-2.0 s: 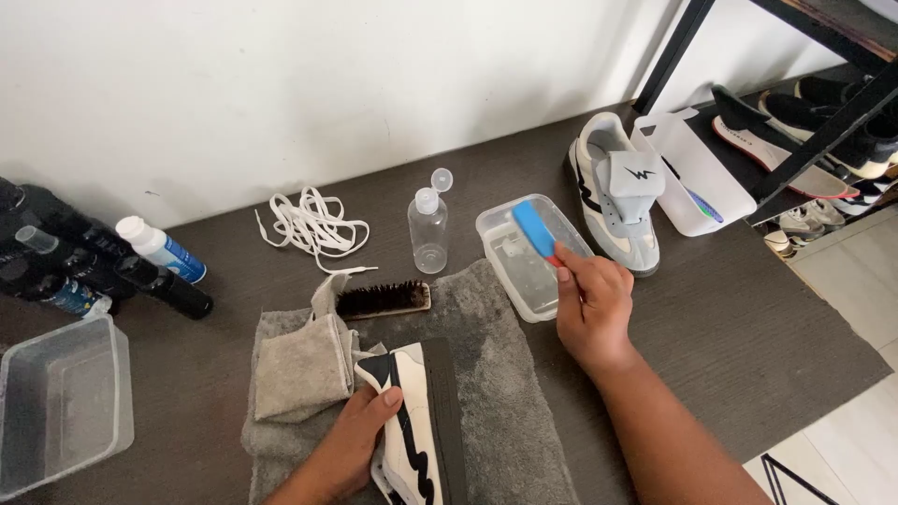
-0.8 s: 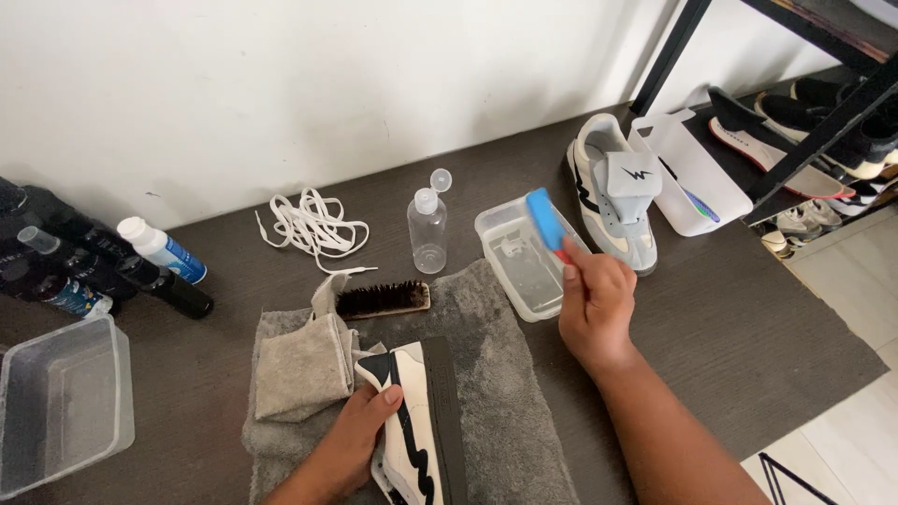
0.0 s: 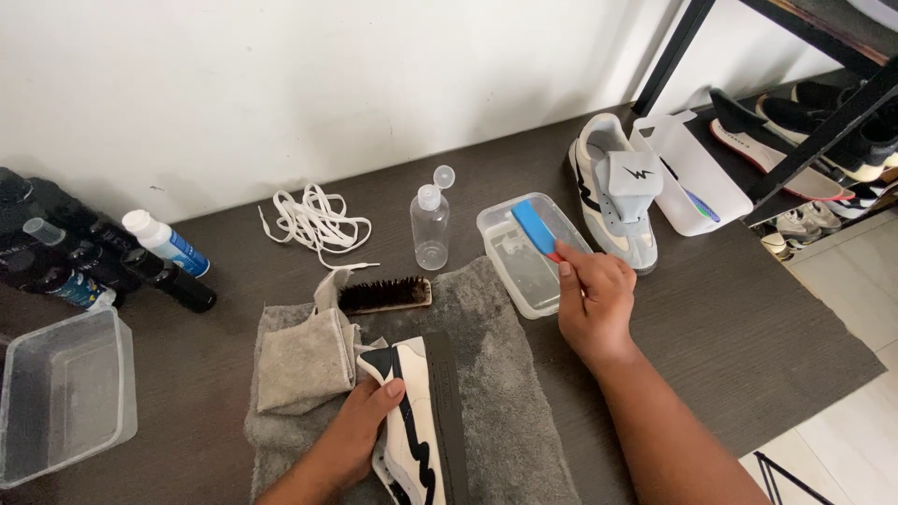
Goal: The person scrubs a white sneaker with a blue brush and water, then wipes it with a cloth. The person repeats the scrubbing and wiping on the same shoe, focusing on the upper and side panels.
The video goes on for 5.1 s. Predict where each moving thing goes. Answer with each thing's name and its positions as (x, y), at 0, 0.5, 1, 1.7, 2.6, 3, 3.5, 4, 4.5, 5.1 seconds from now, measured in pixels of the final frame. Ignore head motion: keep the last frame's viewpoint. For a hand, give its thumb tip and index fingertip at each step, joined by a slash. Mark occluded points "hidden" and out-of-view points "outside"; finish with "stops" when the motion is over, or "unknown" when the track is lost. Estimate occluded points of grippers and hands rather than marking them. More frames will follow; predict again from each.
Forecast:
blue and red scrub brush: (556, 258) (562, 256) (568, 253) (559, 279) (457, 407) (448, 380) (454, 355) (456, 355) (458, 344) (478, 325)
white sneaker with black stripe: (418, 428) (418, 428) (418, 428) (422, 444) (428, 452) (432, 462) (435, 463) (437, 468) stops
left hand: (400, 378)/(420, 365) (402, 378)/(424, 367) (401, 379)/(427, 370) (408, 381)/(426, 374) (424, 399)/(423, 370) (431, 409)/(437, 383) (435, 412)/(439, 382) (438, 416)/(440, 387) (436, 417)/(440, 381) (441, 426)/(440, 390)
right hand: (567, 265)/(555, 250) (568, 267)/(569, 245) (571, 265)/(571, 245) (563, 306)/(587, 278) (446, 430)/(443, 405) (439, 392)/(433, 375) (459, 370)/(444, 360) (456, 366)/(440, 348) (461, 350)/(444, 343) (479, 329)/(455, 324)

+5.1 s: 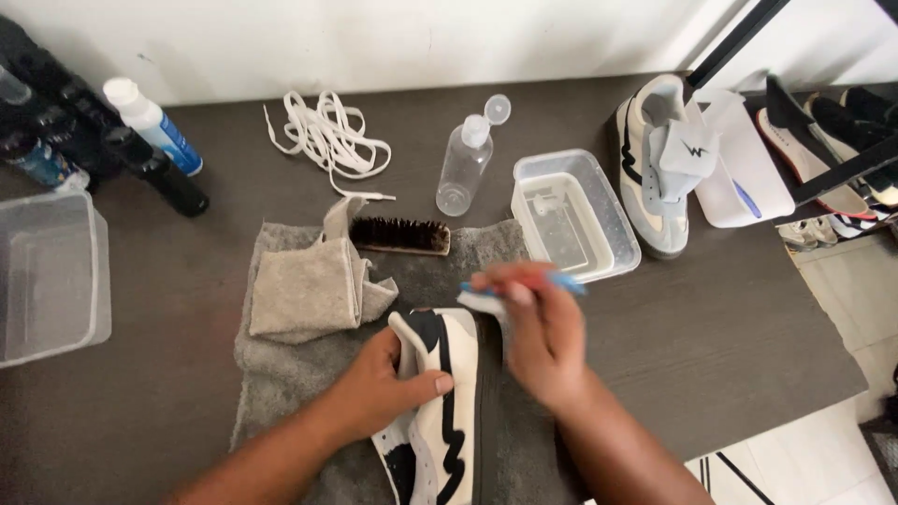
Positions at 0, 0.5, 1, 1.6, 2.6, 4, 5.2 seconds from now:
blue and red scrub brush: (519, 285) (514, 275) (516, 289) (548, 368) (482, 391) (467, 396) (498, 285)
white sneaker with black stripe: (441, 424) (444, 422) (443, 423) (439, 419) (422, 410) (420, 417) (431, 425)
left hand: (449, 380)/(447, 341) (449, 378)/(446, 336) (445, 378)/(435, 324) (440, 377)/(432, 326) (408, 339)/(425, 316) (425, 348)/(431, 316) (439, 354)/(443, 325)
right hand: (519, 289)/(493, 279) (519, 276)/(496, 276) (515, 291)/(482, 288) (551, 376)/(521, 349) (473, 396)/(466, 376) (448, 402)/(436, 386) (491, 291)/(470, 289)

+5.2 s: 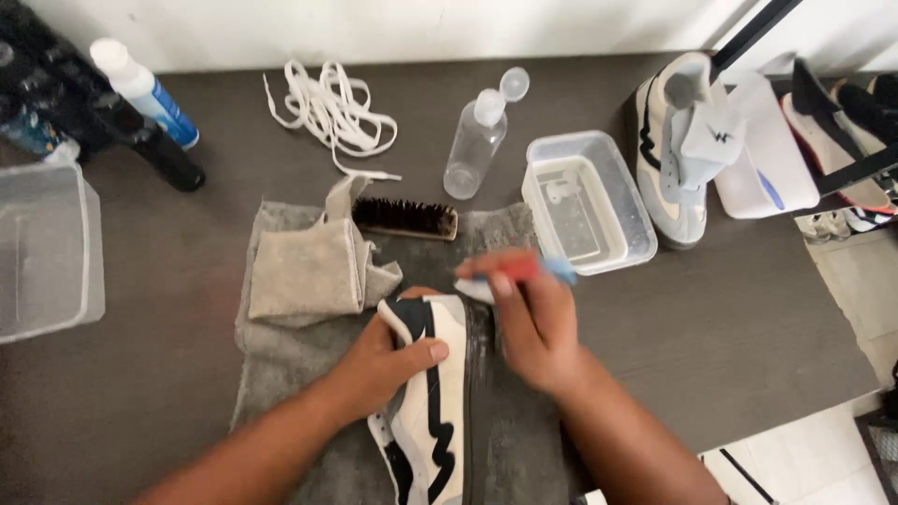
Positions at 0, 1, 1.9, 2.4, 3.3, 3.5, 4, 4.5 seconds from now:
blue and red scrub brush: (511, 274) (496, 256) (509, 268) (502, 265) (524, 263) (496, 257) (493, 343) (541, 327)
left hand: (444, 342)/(448, 311) (444, 344)/(447, 315) (445, 350)/(446, 321) (444, 350)/(447, 319) (443, 356)/(447, 329) (443, 354)/(442, 329) (442, 349)/(444, 325) (429, 338)/(436, 322)
right hand: (503, 279)/(480, 276) (507, 269)/(476, 270) (505, 277)/(478, 277) (500, 278)/(469, 274) (515, 274)/(484, 272) (497, 266)/(471, 274) (497, 343)/(479, 322) (522, 330)/(525, 296)

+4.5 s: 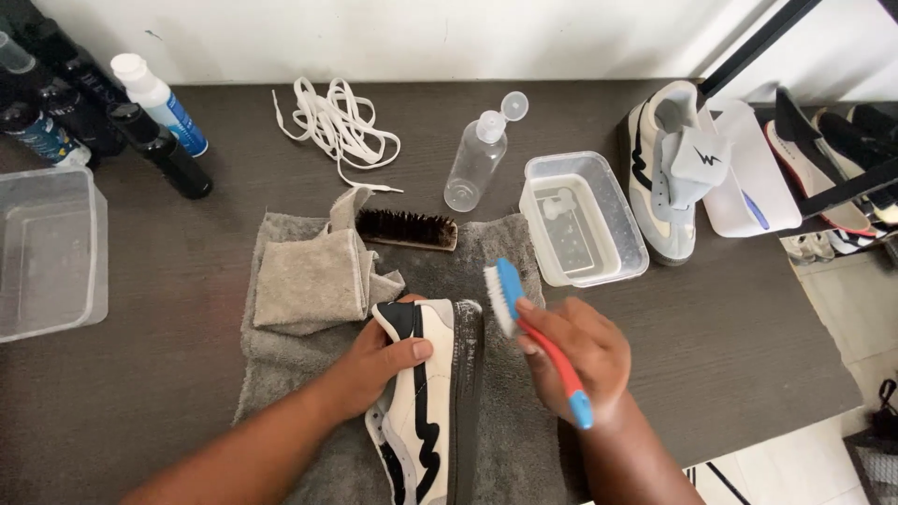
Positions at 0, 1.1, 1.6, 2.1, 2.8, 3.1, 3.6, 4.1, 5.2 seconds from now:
blue and red scrub brush: (539, 337) (512, 307) (483, 328) (481, 344) (478, 316) (478, 282) (469, 310) (496, 274) (474, 298)
left hand: (430, 347)/(437, 333) (431, 351)/(451, 330) (434, 348)/(448, 329) (433, 339)/(443, 325) (428, 337)/(438, 318) (429, 337)/(433, 318) (419, 342)/(425, 307) (417, 341)/(418, 305) (424, 334)/(434, 320)
right hand: (521, 339)/(524, 306) (513, 321)/(488, 305) (442, 330)/(471, 326) (475, 311)/(487, 328) (442, 305)/(469, 320) (448, 276)/(472, 293) (448, 278)/(471, 294) (462, 259)/(492, 277) (445, 299)/(466, 313)

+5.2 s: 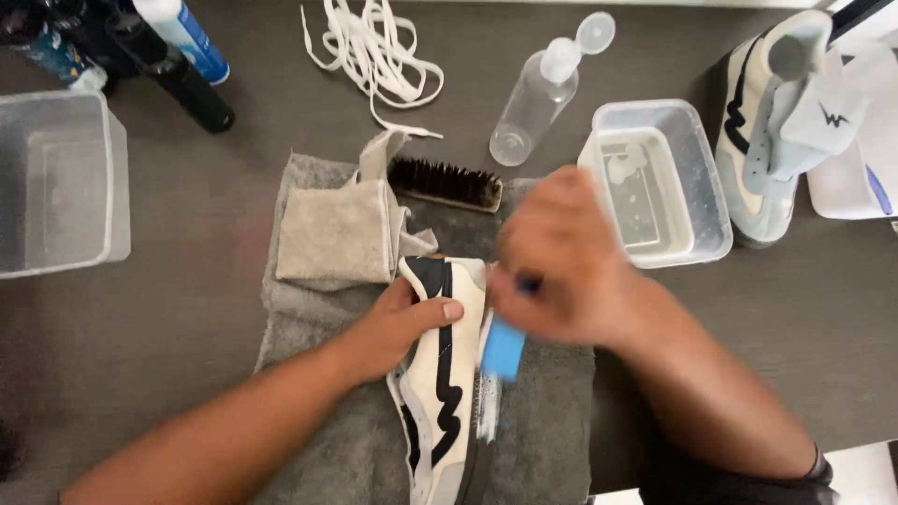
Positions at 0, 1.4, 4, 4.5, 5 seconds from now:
blue and red scrub brush: (526, 288) (514, 253) (485, 415) (537, 295) (536, 317)
right hand: (490, 285)/(514, 305) (478, 244)/(510, 254) (521, 328)/(512, 343) (492, 294)/(521, 315) (488, 294)/(531, 318)

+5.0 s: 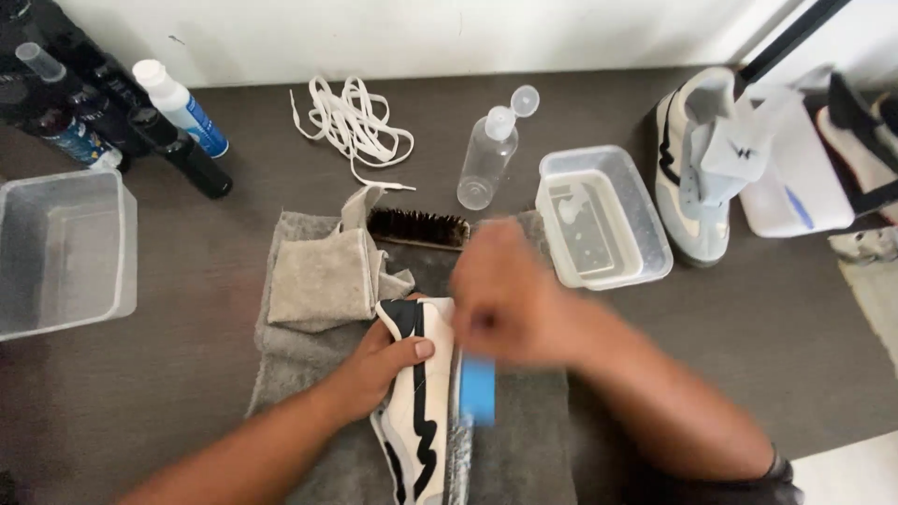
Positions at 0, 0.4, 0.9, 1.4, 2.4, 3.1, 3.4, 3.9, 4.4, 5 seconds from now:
blue and red scrub brush: (483, 330) (491, 277) (479, 344) (440, 438) (486, 287) (487, 314) (481, 320) (457, 387) (474, 329) (473, 343)
right hand: (442, 314)/(479, 331) (459, 258)/(489, 279) (434, 328)/(472, 346) (404, 435)/(443, 430) (444, 272)/(479, 293) (448, 296)/(487, 318) (442, 311)/(481, 332) (414, 379)/(447, 388) (441, 292)/(470, 312) (445, 301)/(476, 325)

